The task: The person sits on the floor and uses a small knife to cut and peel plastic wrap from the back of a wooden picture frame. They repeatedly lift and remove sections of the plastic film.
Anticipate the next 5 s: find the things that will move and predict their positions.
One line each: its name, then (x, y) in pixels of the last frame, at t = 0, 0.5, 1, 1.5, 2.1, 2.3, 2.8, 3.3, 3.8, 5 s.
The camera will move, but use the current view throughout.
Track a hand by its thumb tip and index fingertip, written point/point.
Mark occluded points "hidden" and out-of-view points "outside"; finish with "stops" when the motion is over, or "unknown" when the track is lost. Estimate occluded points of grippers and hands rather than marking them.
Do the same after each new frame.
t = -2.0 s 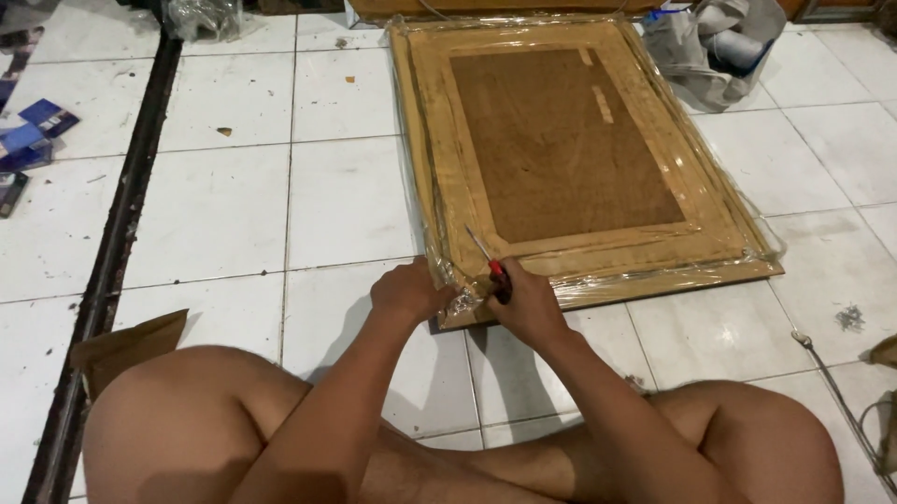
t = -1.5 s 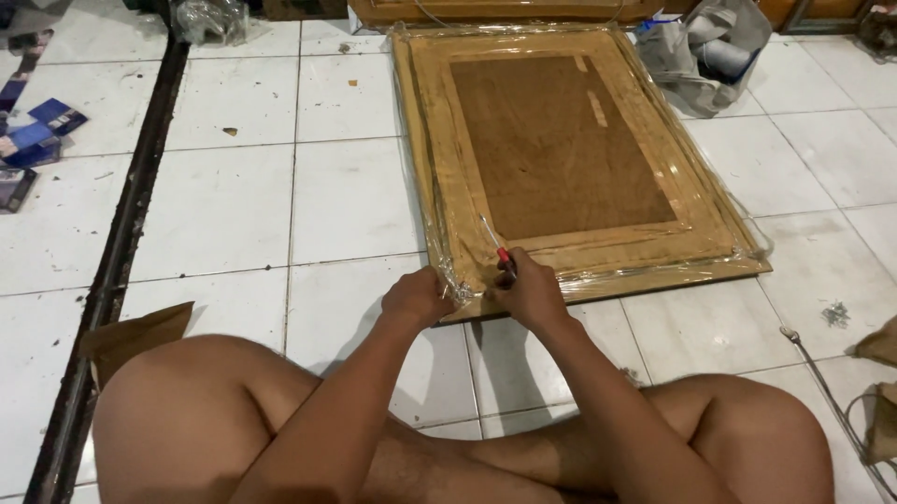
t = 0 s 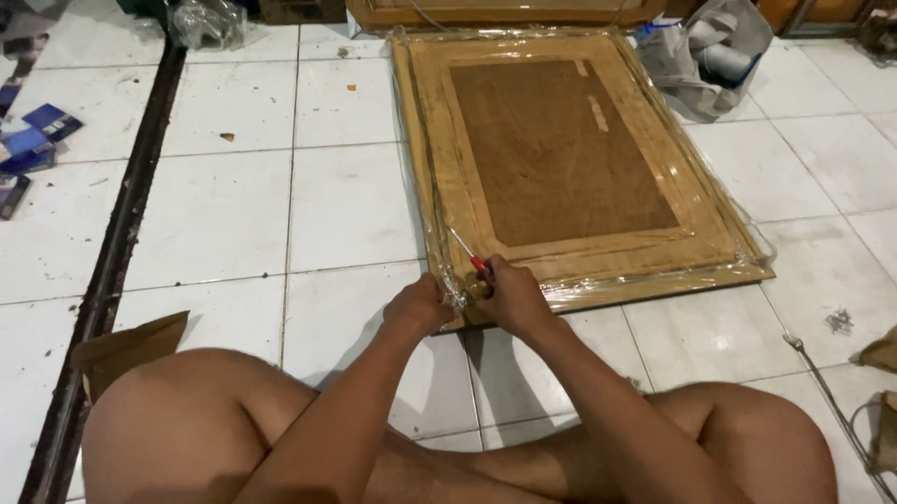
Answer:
red and black screwdriver: (478, 263) (626, 190) (867, 356) (872, 372) (507, 316) (505, 330) (505, 328) (504, 330) (499, 323) (509, 303)
left hand: (454, 315)/(441, 303) (461, 302)/(444, 291) (461, 234)/(440, 267) (455, 240)/(449, 246) (482, 301)/(435, 313) (465, 300)/(440, 313) (457, 294)/(443, 317) (453, 294)/(438, 309) (453, 288)/(442, 314) (449, 306)/(436, 310)
right hand: (481, 302)/(487, 278) (592, 214)/(608, 204) (835, 324)/(841, 343) (840, 338)/(843, 344) (505, 319)/(503, 311) (508, 336)/(504, 323) (516, 331)/(509, 325) (508, 334)/(508, 341) (502, 312)/(519, 358) (514, 306)/(521, 307)

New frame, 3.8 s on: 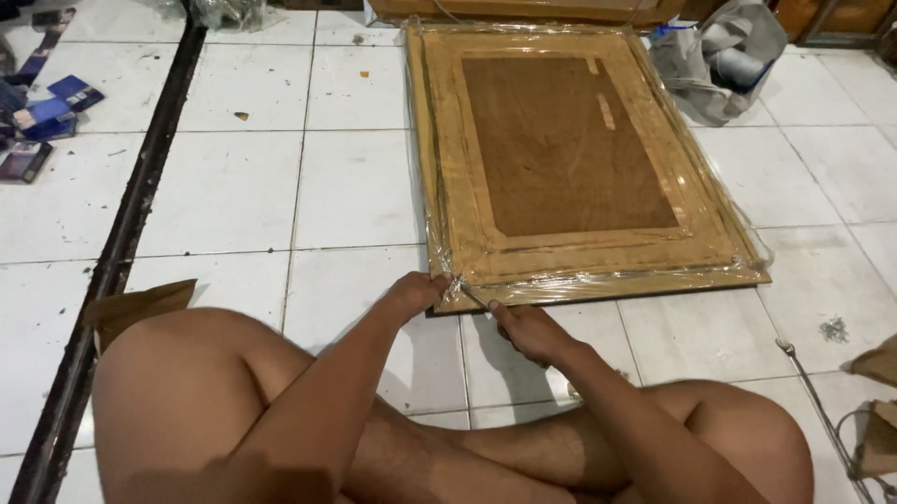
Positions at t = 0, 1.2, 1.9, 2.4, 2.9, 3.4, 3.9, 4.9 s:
red and black screwdriver: (491, 309) (501, 291) (499, 290) (497, 287) (530, 258) (470, 293) (467, 282) (473, 273)
left hand: (449, 275)/(437, 300) (444, 292)/(431, 296) (447, 292)/(433, 297) (450, 290)/(436, 294) (453, 297)/(439, 302) (452, 298)/(439, 301) (448, 290)/(440, 300) (449, 288)/(441, 297)
right hand: (494, 299)/(508, 345) (506, 293)/(513, 295) (500, 292)/(512, 299) (492, 290)/(515, 296) (512, 257)/(512, 264) (463, 306)/(475, 298) (463, 298)/(479, 297) (467, 293)/(469, 283)

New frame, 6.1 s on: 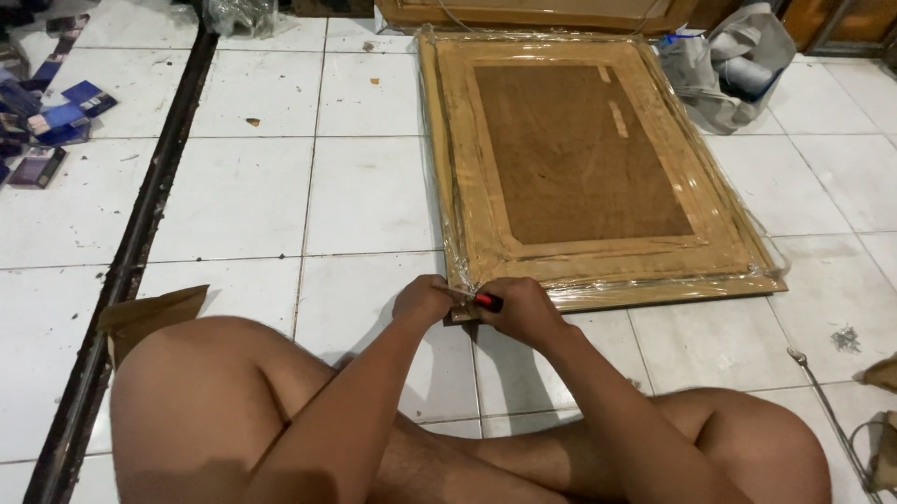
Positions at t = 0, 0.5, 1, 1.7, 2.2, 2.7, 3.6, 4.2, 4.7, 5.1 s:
red and black screwdriver: (484, 298) (480, 282) (484, 290) (478, 286) (481, 287) (492, 277) (511, 288) (481, 283) (486, 279) (502, 274)
left hand: (453, 296)/(452, 300) (460, 293)/(450, 306) (459, 297)/(450, 305) (456, 294)/(450, 304) (461, 291)/(450, 302) (465, 310)/(462, 299) (483, 311)/(477, 303) (464, 322)/(452, 305) stops
right hand: (478, 316)/(478, 300) (478, 293)/(477, 277) (485, 308)/(479, 285) (482, 305)/(485, 284) (480, 306)/(484, 284) (485, 299)/(492, 277) (495, 316)/(500, 293) (471, 309)/(479, 288) (477, 304)/(485, 286) (487, 302)/(490, 287)

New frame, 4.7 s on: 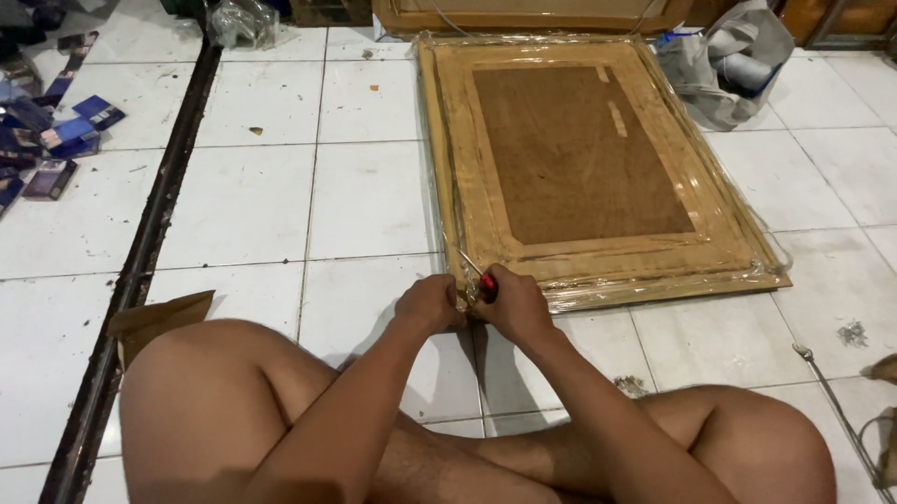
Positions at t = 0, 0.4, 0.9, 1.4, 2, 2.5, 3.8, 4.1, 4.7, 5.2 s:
red and black screwdriver: (486, 281) (502, 276) (482, 279) (487, 279) (485, 281) (479, 284) (563, 269) stops
left hand: (466, 324)/(453, 309) (468, 324)/(455, 308) (466, 320)/(455, 309) (463, 320)/(452, 310) (468, 324)/(454, 309) (462, 315)/(457, 305) (472, 292)/(474, 290) (480, 300)/(480, 293) (469, 300)/(474, 297) (483, 305)/(473, 298)
right hand: (478, 306)/(486, 288) (488, 304)/(491, 288) (484, 300)/(491, 288) (484, 299)/(491, 285) (478, 306)/(489, 285) (477, 305)/(483, 285) (539, 282)/(549, 276) stops

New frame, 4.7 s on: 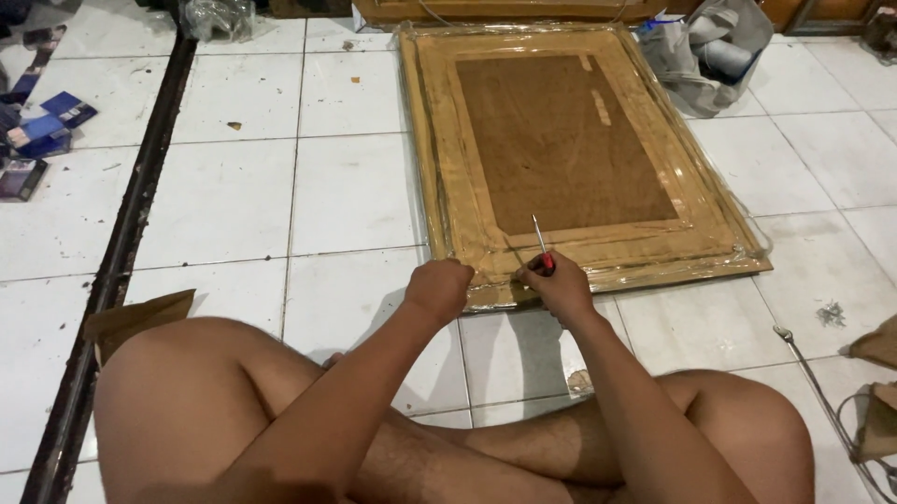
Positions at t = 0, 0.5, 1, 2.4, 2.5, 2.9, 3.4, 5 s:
red and black screwdriver: (547, 260) (549, 260) (549, 260) (548, 260) (547, 260) (549, 259) (549, 259) (855, 258)
left hand: (454, 293)/(459, 289) (468, 297)/(459, 290) (454, 283)/(455, 281) (460, 299)/(460, 289) (459, 301)/(463, 287) (460, 288)/(460, 282) (467, 295)/(462, 287) (422, 212)/(439, 237)
right hand: (522, 272)/(533, 267) (520, 276)/(530, 270) (522, 276)/(530, 270) (524, 278)/(530, 272) (522, 277)/(529, 272) (522, 275)/(532, 271) (522, 274)/(530, 270) (801, 239)/(814, 245)

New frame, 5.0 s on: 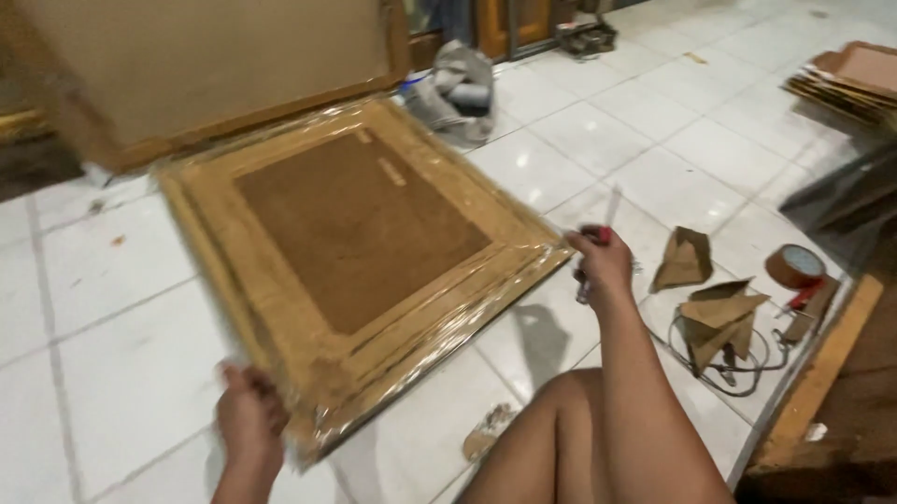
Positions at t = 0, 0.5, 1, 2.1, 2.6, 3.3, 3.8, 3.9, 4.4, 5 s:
red and black screwdriver: (603, 235) (648, 297) (652, 279) (350, 453) (329, 486) (327, 484) (327, 476) (335, 475) (342, 457) (353, 467)
plastic-wrapped wooden picture frame: (357, 231) (362, 233) (362, 233) (350, 247) (341, 251) (353, 244) (349, 243) (348, 248) (344, 252) (341, 254)
right hand: (564, 237)/(576, 236) (622, 280)/(636, 284) (621, 266)/(634, 267) (342, 467)/(353, 445) (335, 476)/(319, 498) (335, 474)/(317, 496) (325, 478)/(318, 497) (324, 474)/(328, 480) (341, 438)/(336, 460) (350, 471)/(349, 485)

